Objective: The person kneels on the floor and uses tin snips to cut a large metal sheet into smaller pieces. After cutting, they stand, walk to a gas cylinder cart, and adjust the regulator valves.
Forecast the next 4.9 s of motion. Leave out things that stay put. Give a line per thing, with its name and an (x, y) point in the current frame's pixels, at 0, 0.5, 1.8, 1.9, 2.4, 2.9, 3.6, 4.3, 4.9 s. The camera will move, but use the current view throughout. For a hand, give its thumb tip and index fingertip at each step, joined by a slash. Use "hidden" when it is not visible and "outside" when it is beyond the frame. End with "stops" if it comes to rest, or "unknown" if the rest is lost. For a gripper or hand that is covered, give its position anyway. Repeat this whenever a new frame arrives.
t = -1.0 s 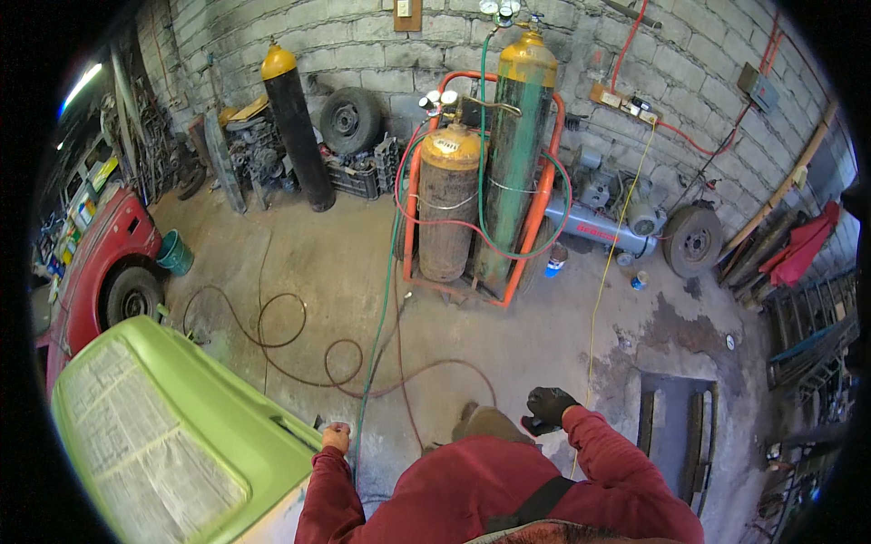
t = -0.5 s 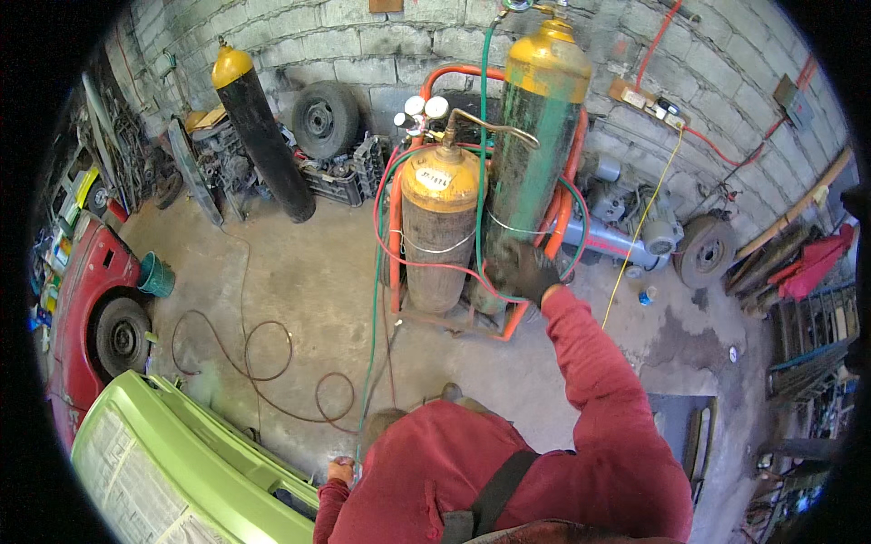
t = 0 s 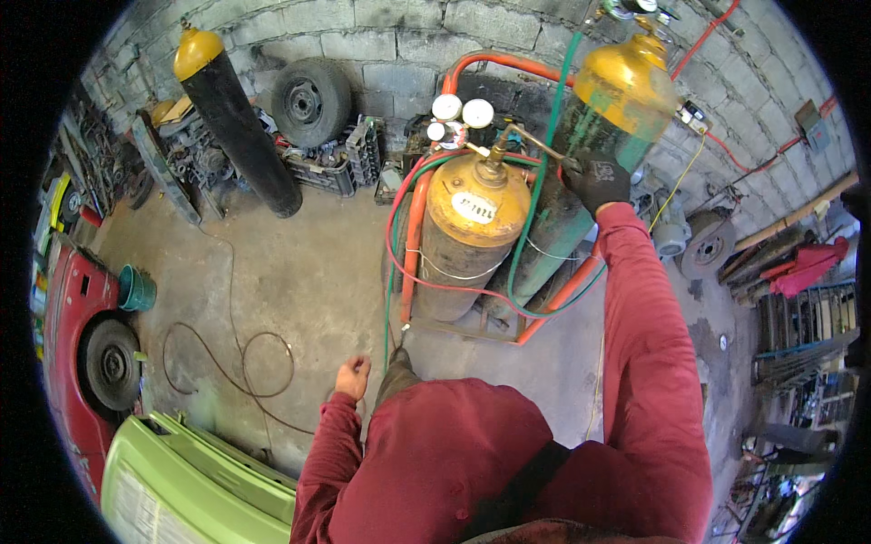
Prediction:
left hand: (368, 362)/(365, 362) (388, 190)/(391, 177) (451, 147)/(449, 126) (451, 147)/(450, 126) (452, 148)/(451, 126) (451, 148)/(451, 127) stops
right hand: (566, 167)/(577, 164) (565, 181)/(582, 185) (571, 164)/(590, 178) (567, 162)/(589, 177) (568, 163)/(590, 177) (569, 165)/(591, 176) (573, 168)/(591, 176) (572, 167)/(590, 176) (570, 174)/(582, 171)

